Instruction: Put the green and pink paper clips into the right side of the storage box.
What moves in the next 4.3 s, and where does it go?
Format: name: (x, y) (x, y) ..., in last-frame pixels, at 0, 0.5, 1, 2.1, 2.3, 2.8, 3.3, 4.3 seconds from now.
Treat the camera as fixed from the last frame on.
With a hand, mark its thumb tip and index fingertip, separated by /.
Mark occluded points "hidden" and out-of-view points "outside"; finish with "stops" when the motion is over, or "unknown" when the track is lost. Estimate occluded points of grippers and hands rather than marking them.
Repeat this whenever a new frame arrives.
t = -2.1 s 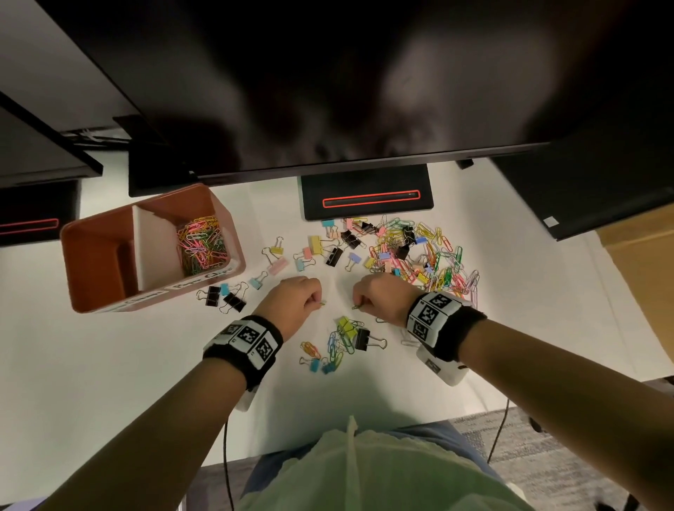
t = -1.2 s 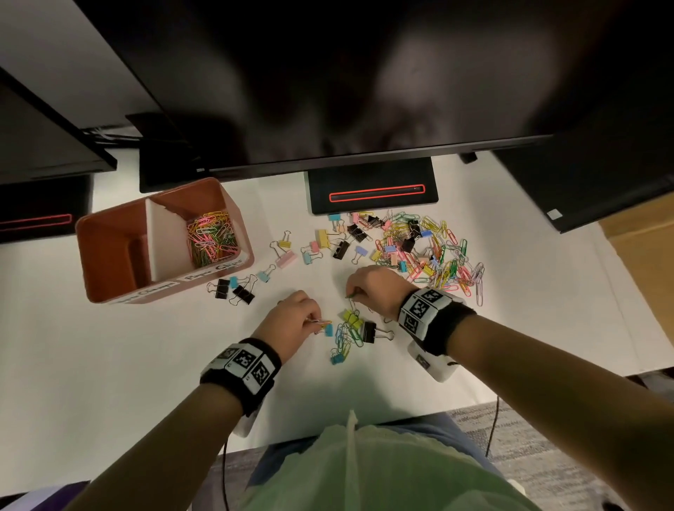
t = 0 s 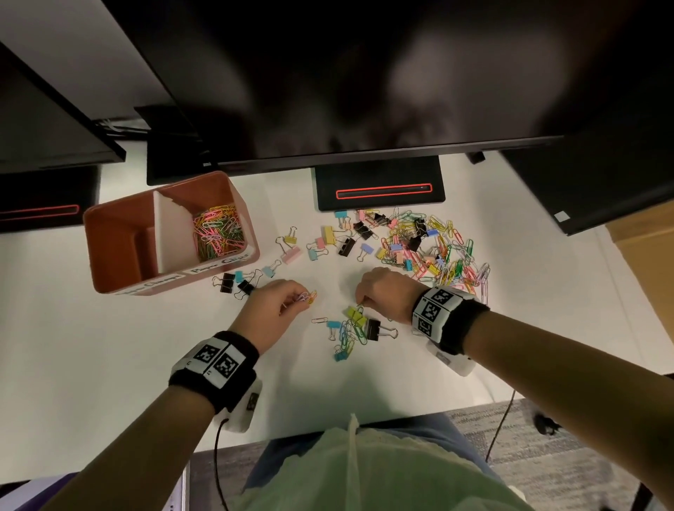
large black binder clip: (374, 330) (374, 330) (374, 330) (374, 314) (344, 274) (309, 262) stops
lime green binder clip: (356, 315) (356, 315) (357, 317) (358, 262) stops
small blue binder clip: (334, 325) (334, 325) (332, 325) (289, 278) stops
small blue binder clip: (341, 356) (341, 356) (341, 356) (344, 354) (340, 351) (294, 285) stops
green, blue and yellow paper clips: (345, 336) (345, 336) (345, 336) (345, 336) (345, 336) (345, 336) (345, 336) (342, 312)
left hand: (307, 303)/(307, 297) (197, 233)/(183, 212) (323, 340)/(333, 316) (351, 363)/(340, 340) (344, 358)/(339, 350) (335, 344)/(323, 305) (353, 318)/(349, 293) (340, 310)/(339, 307)
right hand: (363, 299)/(358, 299) (212, 227)/(203, 211) (358, 335)/(341, 313) (374, 327)/(369, 313) (350, 289)/(343, 259) (418, 343)/(399, 309) (376, 313)/(363, 288) (373, 301)/(364, 303)

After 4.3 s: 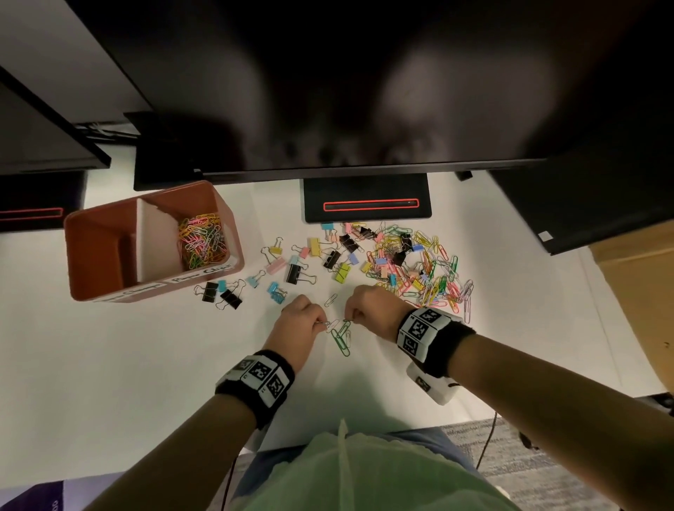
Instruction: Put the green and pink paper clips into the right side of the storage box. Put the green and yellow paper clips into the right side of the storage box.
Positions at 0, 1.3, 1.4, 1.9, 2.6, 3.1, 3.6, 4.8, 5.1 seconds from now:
green, blue and yellow paper clips: (325, 325) (312, 329) (305, 320) (169, 238) hidden hidden hidden hidden hidden
large green paper clips: (341, 339) (341, 339) (341, 339) (341, 339) (341, 339) (345, 313) (351, 304) (330, 324) (327, 304)
small black binder clip: hidden hidden hidden hidden (379, 305) (345, 303) stops
left hand: (323, 322)/(322, 320) (305, 327)/(305, 327) (300, 319)/(299, 320) (170, 244)/(168, 230) (336, 353)/(339, 304) (354, 322)/(350, 301) (347, 310)/(347, 304) (325, 325)/(327, 324) (326, 306)/(328, 299)
right hand: (356, 315)/(347, 317) (348, 307)/(337, 310) (347, 307)/(336, 310) (186, 223)/(179, 213) (394, 339)/(389, 320) (407, 309)/(394, 291) (387, 291)/(385, 287) (363, 299)/(360, 280) (376, 300)/(373, 295)

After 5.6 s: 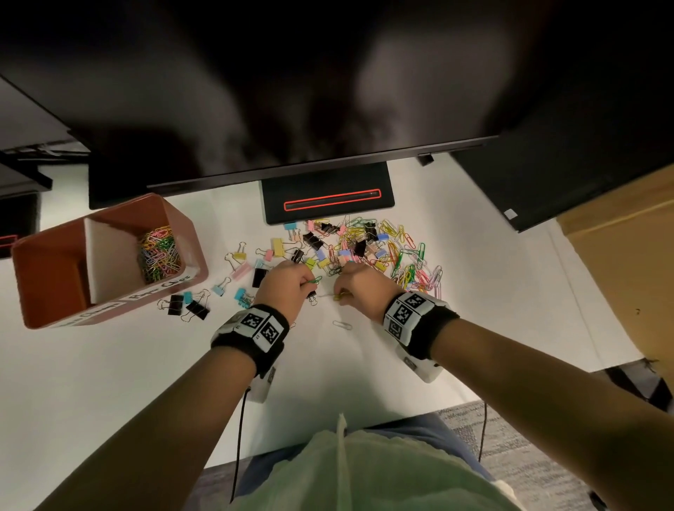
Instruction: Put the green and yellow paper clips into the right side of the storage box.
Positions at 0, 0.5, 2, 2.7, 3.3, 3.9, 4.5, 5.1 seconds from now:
large green paper clips: (316, 280) (311, 288) (292, 325) (289, 324) (167, 267) hidden hidden hidden
bunch of yellow paper clips: (340, 296) (342, 294) (337, 327) (333, 328) (281, 290) (138, 256) hidden hidden
left hand: (314, 282)/(311, 278) (311, 294)/(307, 285) (284, 330)/(284, 333) (285, 325)/(289, 321) (173, 275)/(173, 270) (107, 264)/(118, 230) (317, 246)/(319, 227) (304, 256)/(303, 241)
right hand: (343, 300)/(338, 293) (344, 298)/(342, 290) (344, 323)/(337, 325) (339, 327)/(337, 324) (276, 295)/(267, 290) (150, 257)/(140, 242) (327, 235)/(320, 222) (366, 231)/(350, 222)

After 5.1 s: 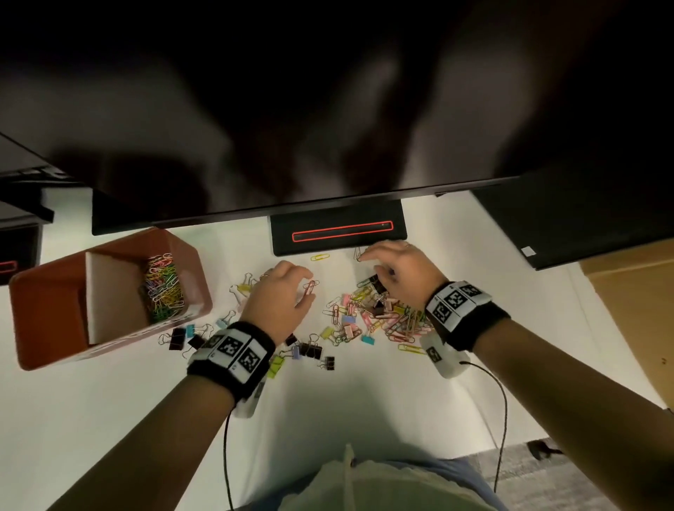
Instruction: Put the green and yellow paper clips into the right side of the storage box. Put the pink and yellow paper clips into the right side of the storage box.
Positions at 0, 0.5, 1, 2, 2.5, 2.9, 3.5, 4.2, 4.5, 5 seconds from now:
pink paper clips: (310, 287) (316, 289) (322, 270) (329, 289) (339, 314) (337, 318) (365, 270) (309, 301) (270, 305) (137, 269)
yellow paper clips: hidden hidden hidden (357, 284) (410, 265) (394, 264) (374, 268) (375, 290) (314, 288) (162, 269)
left hand: (312, 293)/(312, 276) (306, 292)/(313, 288) (321, 272)/(324, 256) (325, 283)/(325, 282) (336, 311)/(342, 309) (337, 311)/(335, 311) (373, 279)/(377, 255) (305, 303)/(307, 291) (265, 304)/(277, 291) (128, 275)/(133, 261)
right hand: (377, 268)/(361, 256) (364, 279)/(349, 271) (365, 304)/(343, 283) (362, 287)/(361, 285) (417, 274)/(409, 260) (405, 273)/(397, 260) (379, 280)/(366, 252) (380, 297)/(371, 291) (319, 296)/(303, 278) (175, 279)/(156, 257)

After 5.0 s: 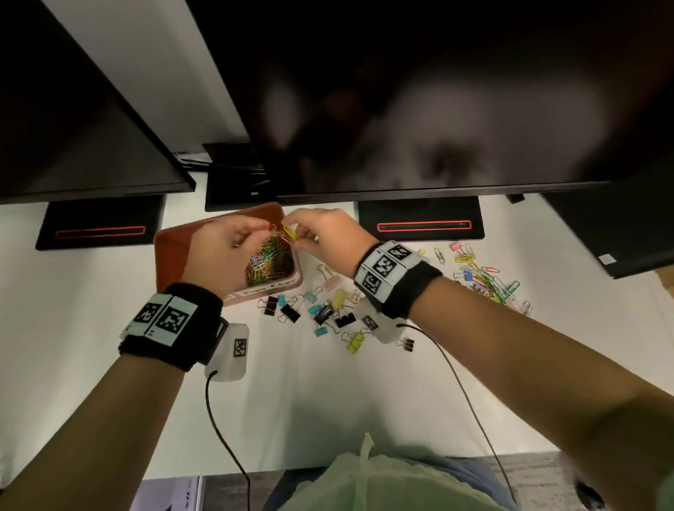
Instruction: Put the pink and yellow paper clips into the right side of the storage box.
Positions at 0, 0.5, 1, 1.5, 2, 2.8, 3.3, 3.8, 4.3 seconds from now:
yellow paper clips: hidden hidden (466, 258) (458, 262) (461, 273) (455, 270) (468, 263) (491, 275) (476, 279)
green paper clips: (439, 255) (439, 255) (439, 255) (439, 255) (439, 255) (439, 255) (444, 258) (425, 280) (416, 306)
left hand: (265, 232)/(267, 223) (276, 236)/(278, 221) (426, 265)/(416, 245) (430, 263)/(427, 260) (404, 248)/(392, 245) (428, 261)/(435, 250) (441, 259)/(439, 257) (424, 280)/(432, 265) (417, 303)/(413, 304)
right hand: (298, 241)/(284, 222) (351, 235)/(343, 225) (485, 263)/(482, 245) (468, 263)/(460, 257) (474, 269)/(465, 269) (463, 268)/(452, 265) (472, 264)/(463, 263) (497, 282)/(482, 268) (483, 280)/(474, 275)

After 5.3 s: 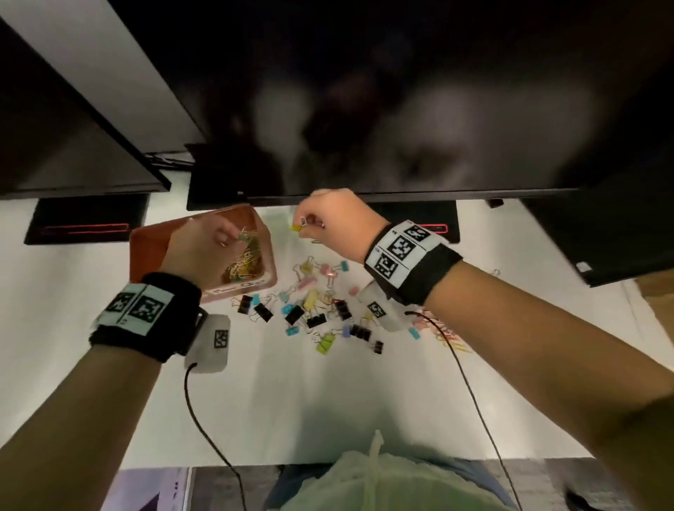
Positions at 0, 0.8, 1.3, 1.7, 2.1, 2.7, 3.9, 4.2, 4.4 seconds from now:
black binder clip: (342, 309) (342, 309) (343, 311) (343, 311) (335, 307) (312, 322) (312, 329) stops
left hand: (247, 242)/(242, 240) (306, 309)/(317, 294) (332, 307)/(344, 296) (338, 314)/(337, 304) (338, 315)/(343, 295) (315, 333)/(311, 308) (308, 280)/(306, 279) (289, 312)/(297, 310) (287, 315)/(296, 313)
right hand: (301, 226)/(296, 221) (375, 267)/(367, 255) (382, 272)/(378, 271) (381, 278)/(378, 278) (376, 272)/(368, 270) (352, 310)/(349, 312) (329, 238)/(320, 229) (338, 260)/(332, 265) (342, 271)/(332, 271)

